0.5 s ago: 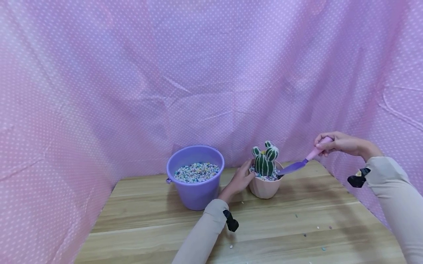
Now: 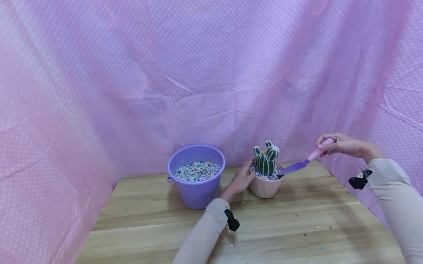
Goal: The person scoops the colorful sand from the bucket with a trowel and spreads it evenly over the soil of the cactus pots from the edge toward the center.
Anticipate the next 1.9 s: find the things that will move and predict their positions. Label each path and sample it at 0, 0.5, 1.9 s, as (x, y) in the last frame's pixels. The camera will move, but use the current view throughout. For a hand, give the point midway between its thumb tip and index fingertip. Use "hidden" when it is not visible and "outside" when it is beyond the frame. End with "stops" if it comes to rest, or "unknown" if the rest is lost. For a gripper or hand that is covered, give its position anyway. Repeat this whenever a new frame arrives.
purple trowel with pink handle: (306, 162) (310, 158) (266, 129)
left hand: (253, 165) (253, 165) (209, 147)
right hand: (321, 149) (328, 145) (285, 119)

